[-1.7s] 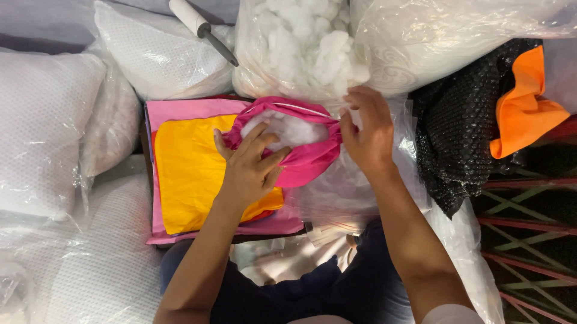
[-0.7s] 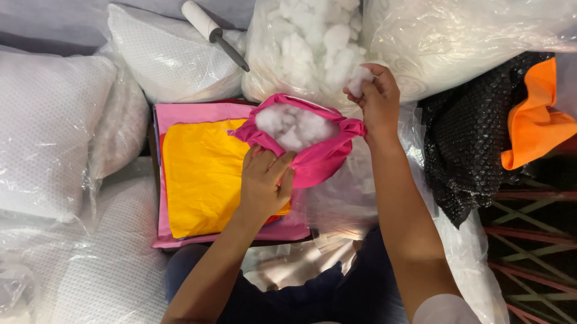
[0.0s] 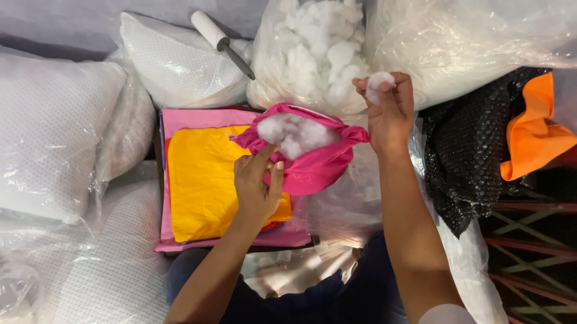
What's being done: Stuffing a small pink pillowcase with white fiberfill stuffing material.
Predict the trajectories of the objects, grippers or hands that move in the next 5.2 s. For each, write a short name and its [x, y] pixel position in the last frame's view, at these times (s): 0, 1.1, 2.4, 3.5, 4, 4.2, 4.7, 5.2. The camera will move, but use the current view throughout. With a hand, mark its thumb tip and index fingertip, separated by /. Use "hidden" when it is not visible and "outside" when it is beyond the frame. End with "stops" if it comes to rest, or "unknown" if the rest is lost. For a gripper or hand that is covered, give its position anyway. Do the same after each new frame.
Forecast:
pink pillowcase: [302, 149] [305, 150] [305, 150] [284, 152] [286, 150] [285, 153] [286, 154] [289, 157]
small tuft of white fiberfill: [379, 86] [373, 101] [409, 103] hidden hidden hidden hidden hidden
left hand: [279, 164]/[280, 148] [356, 107]/[361, 96] [264, 88]/[255, 79] [233, 136]/[227, 132] [259, 148]/[244, 140] [243, 147]/[237, 137] [261, 151]/[231, 125] [290, 176]/[297, 154]
right hand: [388, 81]/[387, 79] [379, 105]/[375, 99] [410, 100]/[411, 89] [266, 175]/[266, 149] [264, 183]/[257, 157] [280, 178]/[281, 156] [319, 138]/[333, 124] [335, 140]/[339, 139]

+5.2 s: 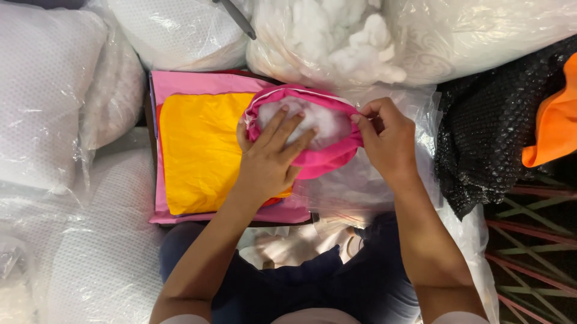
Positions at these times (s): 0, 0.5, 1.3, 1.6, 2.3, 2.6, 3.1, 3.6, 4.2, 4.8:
large clump of white fiberfill: hidden hidden hidden [376, 54] [395, 39] [389, 40] [352, 8] [317, 13] [339, 12] hidden
left hand: [307, 154]/[316, 130] [315, 161]/[311, 128] [252, 119]/[255, 125] [262, 115]/[247, 104] [262, 113]/[239, 90] [344, 90]/[334, 37] [351, 14]/outside [322, 15]/outside [335, 20]/outside outside
right hand: [357, 115]/[363, 114] [351, 128]/[365, 109] [366, 113]/[370, 111] [394, 79]/[416, 62] [405, 62]/[416, 57] [394, 62]/[412, 66] [401, 72]/[415, 50] [382, 94]/[385, 55] [384, 72]/[403, 38] [401, 41]/[409, 32]

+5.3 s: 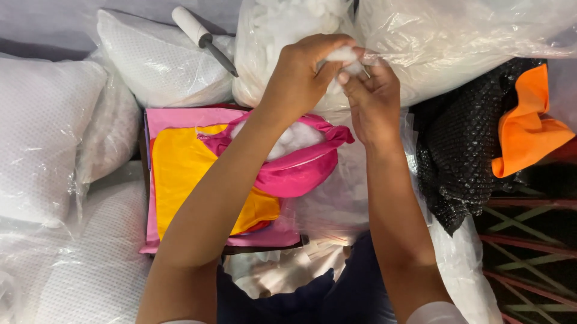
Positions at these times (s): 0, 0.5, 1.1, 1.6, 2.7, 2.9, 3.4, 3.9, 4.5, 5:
pink pillowcase: [286, 154] [286, 154] [286, 154] [279, 144] [278, 154] [281, 155] [276, 149] stops
small tuft of white fiberfill: [343, 60] [300, 92] [264, 125] [263, 130] [268, 140] [333, 129] [327, 128] hidden hidden [315, 134]
left hand: [339, 65]/[350, 42] [270, 114]/[282, 98] [244, 130]/[243, 123] [253, 149]/[248, 129] [255, 149]/[257, 135] [267, 157]/[257, 135] [292, 174]/[292, 172] [287, 173]/[292, 171] [256, 160]/[258, 134] [233, 149]/[239, 138]
right hand: [342, 80]/[353, 51] [337, 83]/[340, 70] [298, 126]/[293, 113] [268, 147]/[270, 125] [289, 138]/[284, 140] [334, 119]/[326, 120] [329, 134]/[327, 135] [310, 162]/[304, 157] [294, 170]/[300, 153] [319, 138]/[313, 135]

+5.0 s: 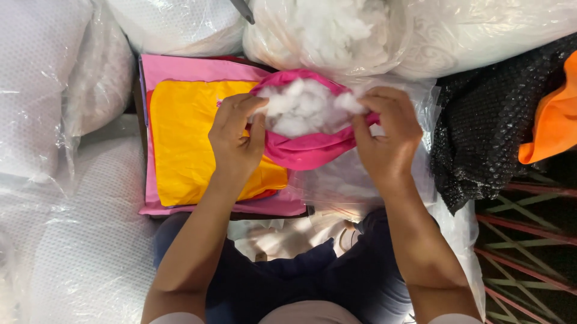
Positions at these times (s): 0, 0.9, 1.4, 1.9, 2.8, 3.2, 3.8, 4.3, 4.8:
pink pillowcase: [305, 120] [295, 121] [303, 123] [305, 120] [304, 118] [300, 118] [299, 118] [292, 119] [291, 122]
left hand: [259, 113]/[269, 101] [281, 135]/[283, 131] [284, 137]/[296, 134] [285, 133]/[292, 126] [266, 118]/[262, 114] [283, 131]/[245, 92] [258, 126]/[236, 80] [256, 113]/[243, 95] [253, 121]/[236, 102]
right hand: [360, 109]/[356, 105] [320, 142]/[322, 138] [302, 141]/[305, 121] [322, 134]/[321, 130] [307, 138]/[301, 111] [301, 144]/[288, 119] [306, 141]/[297, 117] [275, 157]/[273, 122] [301, 140]/[296, 120]

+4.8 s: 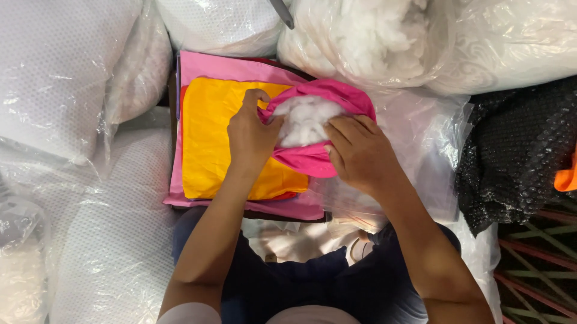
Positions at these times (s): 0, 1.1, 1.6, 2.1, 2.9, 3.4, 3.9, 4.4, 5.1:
pink pillowcase: [317, 126] [328, 126] [325, 126] [330, 129] [339, 133] [339, 133] [336, 126] stops
small tuft of white fiberfill: hidden hidden hidden hidden hidden outside [319, 114] [315, 113] [416, 88]
left hand: [280, 122]/[265, 102] [306, 132]/[284, 100] [292, 106]/[273, 89] [300, 122]/[278, 95] [278, 98]/[267, 82] [274, 97]/[262, 74] [280, 103]/[284, 101] [290, 111]/[291, 79] [279, 102]/[278, 92]
right hand: [326, 144]/[323, 124] [337, 137]/[324, 111] [341, 149]/[339, 148] [326, 166]/[324, 141] [395, 30]/outside outside [325, 116]/[329, 104] [324, 118]/[325, 107] [423, 94]/[432, 96]

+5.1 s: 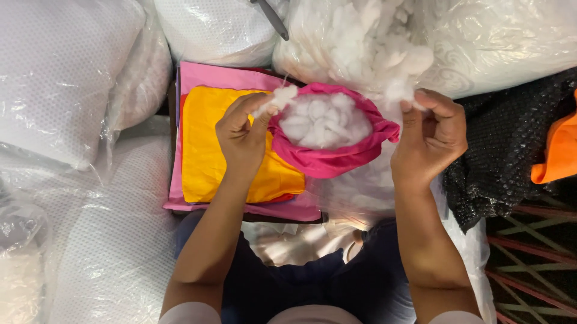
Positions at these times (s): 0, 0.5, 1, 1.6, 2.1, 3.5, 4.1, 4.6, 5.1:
pink pillowcase: [328, 129] [328, 130] [324, 131] [321, 132] [324, 128] [329, 130] [333, 129] [333, 132] [341, 129]
left hand: [276, 107]/[274, 98] [275, 111]/[282, 93] [280, 112]/[281, 114] [283, 126]/[273, 110] [283, 122]/[276, 100] [355, 163]/[351, 122] [350, 159]/[359, 134] [348, 155]/[348, 125] [352, 166]/[353, 138]
right hand: [406, 98]/[414, 100] [314, 128]/[294, 126] [308, 132]/[292, 125] [329, 115]/[335, 119] [313, 125]/[312, 110] [393, 116]/[392, 118] [400, 121]/[403, 126] [396, 122]/[402, 122] [411, 76]/[413, 73]

